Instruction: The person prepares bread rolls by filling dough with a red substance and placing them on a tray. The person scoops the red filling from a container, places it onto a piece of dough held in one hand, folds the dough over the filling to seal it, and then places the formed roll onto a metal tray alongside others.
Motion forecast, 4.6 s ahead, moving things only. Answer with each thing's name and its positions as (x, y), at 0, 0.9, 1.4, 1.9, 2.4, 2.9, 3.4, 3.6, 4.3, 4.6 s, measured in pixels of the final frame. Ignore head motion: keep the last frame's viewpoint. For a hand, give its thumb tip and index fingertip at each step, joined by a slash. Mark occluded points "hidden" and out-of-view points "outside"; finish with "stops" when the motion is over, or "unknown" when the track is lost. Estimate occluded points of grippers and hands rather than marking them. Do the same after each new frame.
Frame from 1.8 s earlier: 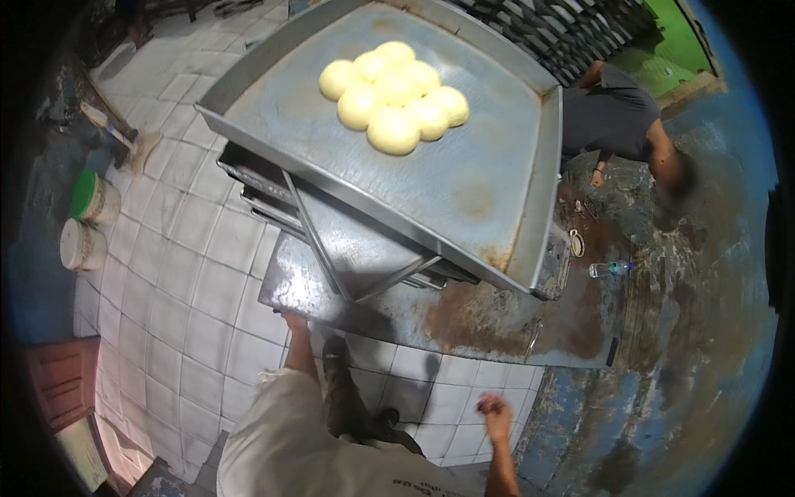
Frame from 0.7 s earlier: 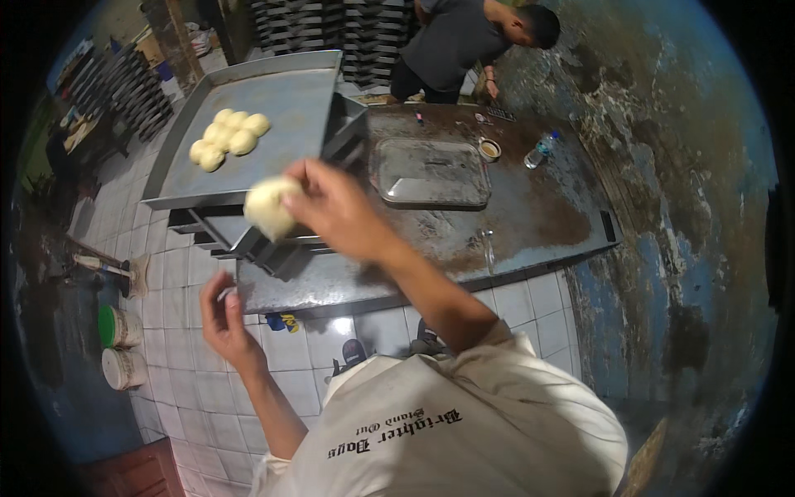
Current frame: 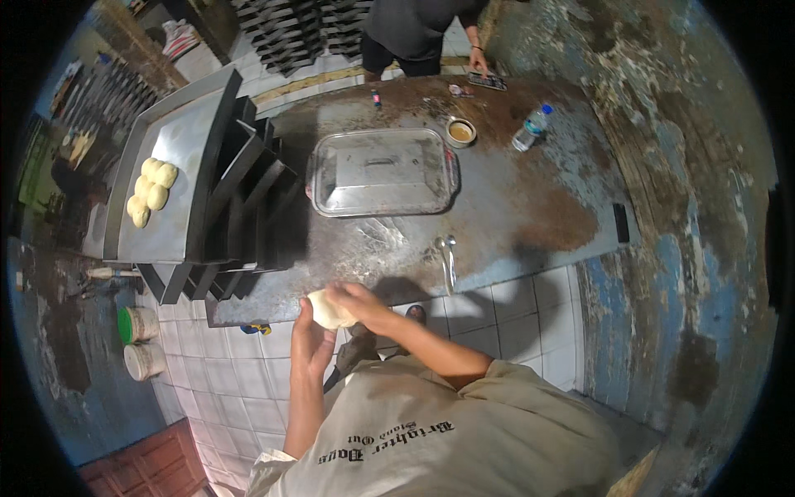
pale yellow dough ball: (330, 308) (297, 294) (347, 263) (350, 303) (331, 300) (308, 287) (314, 285) (318, 286) (332, 250) (330, 254)
clear rectangular lid: (381, 171) (412, 149) (551, 248) (561, 210) stops
metal spoon: (442, 261) (442, 261) (442, 261) (442, 261) (442, 250) (400, 227) (356, 202) (359, 203) (338, 243) hidden
metal spoon: (451, 260) (451, 260) (451, 260) (451, 260) (450, 244) (442, 249) (432, 256) stops
left hand: (300, 300)/(318, 292) (272, 270)/(286, 270) (352, 237)/(366, 241) (350, 284)/(366, 279) (311, 284)/(326, 279) (279, 266)/(293, 264) (283, 265)/(297, 260) (286, 266)/(299, 262) (299, 234)/(312, 228) (288, 240)/(308, 230)
right hand: (334, 281)/(325, 289) (417, 165)/(422, 160) (562, 233)/(565, 236) (546, 212)/(548, 205) (448, 255)/(456, 253) (461, 244)/(467, 246) (372, 205)/(374, 203) (374, 205)/(376, 205) (354, 256)/(358, 255) (356, 246)/(357, 235)

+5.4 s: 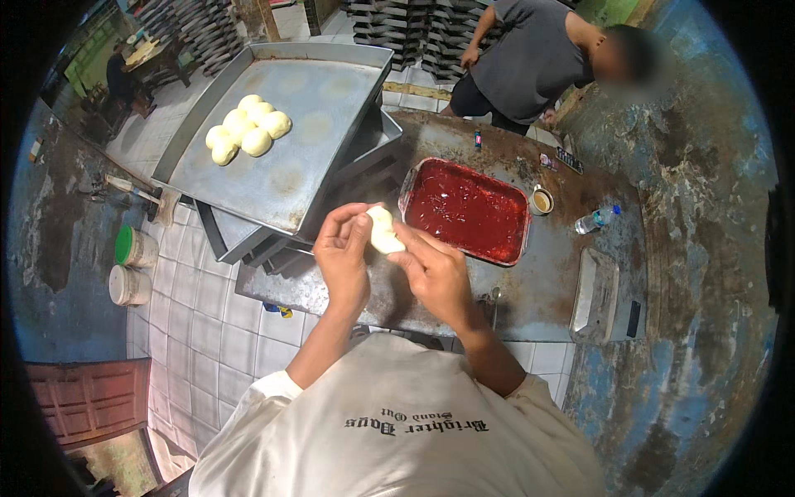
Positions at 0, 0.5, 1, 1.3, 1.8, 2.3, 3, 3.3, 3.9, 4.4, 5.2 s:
pale yellow dough ball: (383, 231) (412, 219) (442, 235) (439, 234) (353, 257) (276, 185) (280, 178) stops
pale yellow dough ball: (256, 142) (256, 142) (256, 142) (256, 142) (256, 142) (256, 142) (253, 144) (271, 134) (411, 258) (370, 286) (376, 289)
metal spoon: hidden hidden hidden hidden hidden hidden hidden hidden hidden (444, 297) (441, 261)
left hand: (372, 221)/(370, 210) (397, 203)/(407, 192) (424, 232)/(424, 213) (424, 233)/(432, 216) (349, 231)/(364, 235) (193, 279)/(203, 247) (163, 315)/(165, 307) (165, 267)/(169, 262) (403, 250)/(421, 245) (356, 272)/(368, 269) (362, 287)/(370, 275)
right hand: (396, 253)/(398, 229) (420, 238)/(425, 205) (454, 237)/(453, 213) (447, 233)/(452, 216) (381, 268)/(369, 247) (288, 203)/(282, 166) (247, 161)/(241, 136) (269, 139)/(272, 129) (433, 242)/(427, 241) (445, 316)/(448, 313) (447, 241)/(449, 237)

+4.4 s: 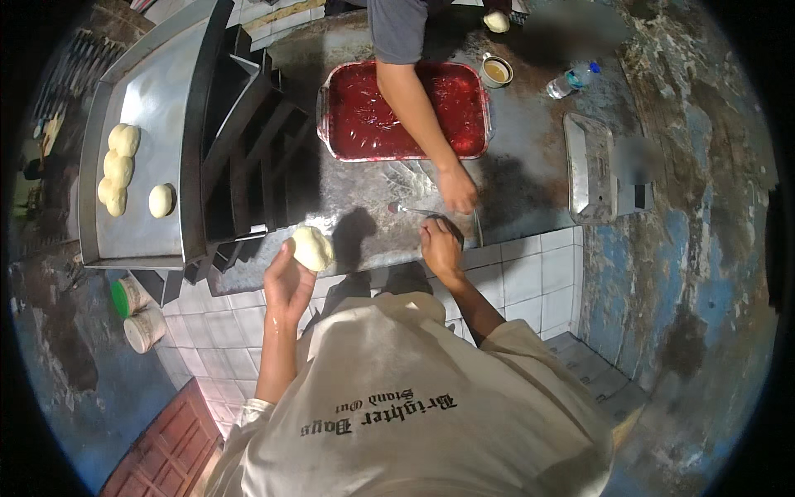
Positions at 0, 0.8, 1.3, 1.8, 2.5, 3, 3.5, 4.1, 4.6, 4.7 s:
pale yellow dough ball: (312, 248) (319, 247) (324, 241) (343, 208) (338, 221) (285, 207) (322, 170) (317, 194) (204, 287) (181, 312)
metal spoon: (415, 211) (394, 176) (379, 150) (381, 208) hidden hidden (409, 229) (409, 229) (409, 229) hidden
left hand: (287, 243)/(302, 231) (300, 257)/(307, 236) (297, 241)/(314, 227) (312, 195)/(331, 187) (329, 222)/(337, 202) (269, 195)/(273, 169) (298, 155)/(318, 134) (296, 168)/(314, 150) (202, 230)/(219, 216) (171, 255)/(197, 244)
right hand: (423, 232)/(426, 228) (395, 150)/(396, 145) (389, 151)/(396, 153) (398, 224)/(400, 220) (341, 242)/(334, 198) (320, 222)/(310, 194) (352, 176)/(339, 142) (341, 193)/(327, 167) (260, 261)/(234, 242) (242, 282)/(210, 263)

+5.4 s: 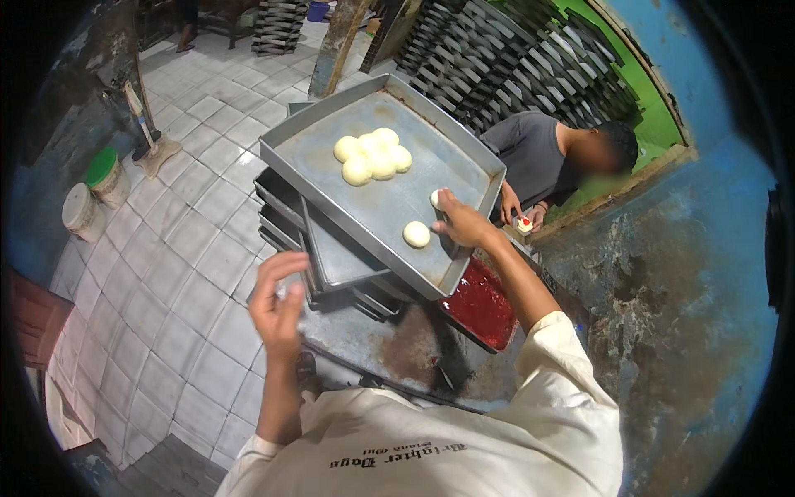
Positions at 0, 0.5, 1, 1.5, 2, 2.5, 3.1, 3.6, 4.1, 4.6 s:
pale yellow dough ball: (399, 159) (399, 159) (395, 157) (503, 293) (472, 353) (454, 334) (455, 334) (475, 337) (447, 351) (465, 335)
metal spoon: hidden hidden hidden hidden hidden hidden (465, 323) (446, 354) (475, 372) hidden
left hand: (299, 285)/(303, 267) (172, 313)/(176, 302) (202, 277)/(208, 268) (482, 286)/(480, 281) (450, 342)/(453, 341) (439, 327)/(438, 323) (435, 324)/(439, 325) (455, 318)/(463, 323) (437, 343)/(438, 340) (447, 330)/(446, 310)
right hand: (440, 211)/(445, 191) (416, 166)/(429, 155) (409, 162)/(406, 157) (521, 304)/(494, 288) (440, 362)/(436, 359) (474, 338)/(476, 338) (468, 324)/(472, 326) (446, 365)/(448, 368) (431, 359)/(438, 334) (454, 354)/(466, 328)

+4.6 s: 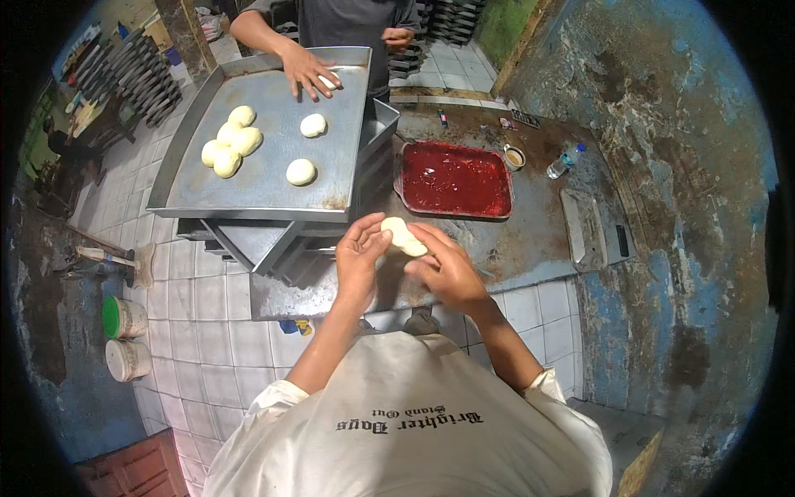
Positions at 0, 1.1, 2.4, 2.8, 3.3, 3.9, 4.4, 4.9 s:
pale yellow dough ball: (402, 236) (482, 187) hidden (282, 86) (271, 87) (280, 86) stops
pale yellow dough ball: (246, 140) (246, 140) (246, 140) (246, 140) (246, 140) (273, 113) (459, 195) (434, 247)
left hand: (396, 238)/(389, 218) (487, 169)/(501, 172) (443, 171)/(446, 167) (184, 292)/(192, 285) (170, 351)/(175, 344) (198, 223)/(208, 219) (455, 194)/(453, 187) (416, 238)/(421, 240)
right hand: (412, 260)/(411, 225) (480, 187)/(477, 177) (428, 206)/(412, 185) (291, 94)/(285, 81) (266, 91)/(264, 80) (284, 104)/(288, 109) (463, 190)/(457, 192) (468, 272)/(473, 265)

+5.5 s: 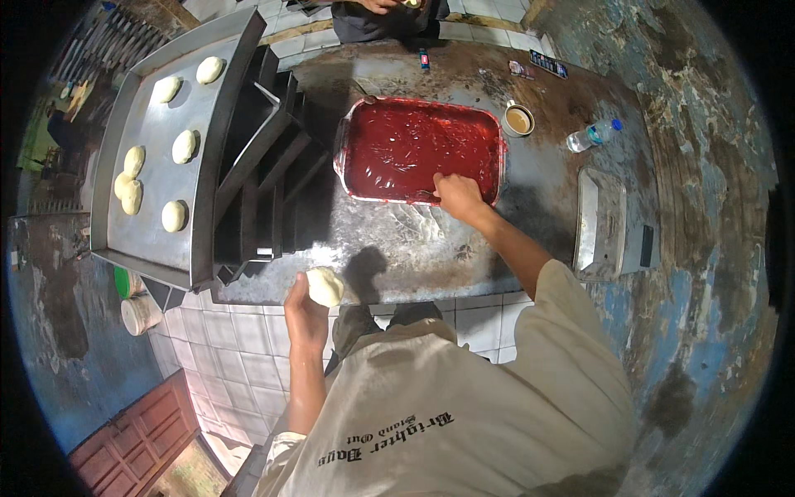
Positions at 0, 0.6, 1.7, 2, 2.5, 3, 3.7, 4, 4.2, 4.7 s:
pale yellow dough ball: (324, 286) (360, 245) (336, 271) (292, 278) (270, 352) (336, 326) (319, 320) (226, 337) (175, 340) (131, 149)
metal spoon: (430, 194) (390, 222) hidden hidden hidden (393, 359) hidden hidden hidden hidden
left hand: (298, 274)/(314, 269) (337, 231)/(353, 225) (331, 289)/(340, 255) (298, 284)/(289, 244) (264, 354)/(306, 329) (316, 298)/(345, 275) (302, 304)/(315, 283) (203, 290)/(229, 286) (160, 330)/(185, 310) (120, 325)/(122, 311)
right hand: (438, 190)/(442, 185) (404, 232)/(410, 231) (352, 277)/(348, 231) (319, 285)/(318, 260) (303, 319)/(317, 292) (352, 288)/(354, 268) (327, 297)/(326, 281) (264, 324)/(232, 310) (211, 308)/(185, 280) (161, 160)/(139, 133)

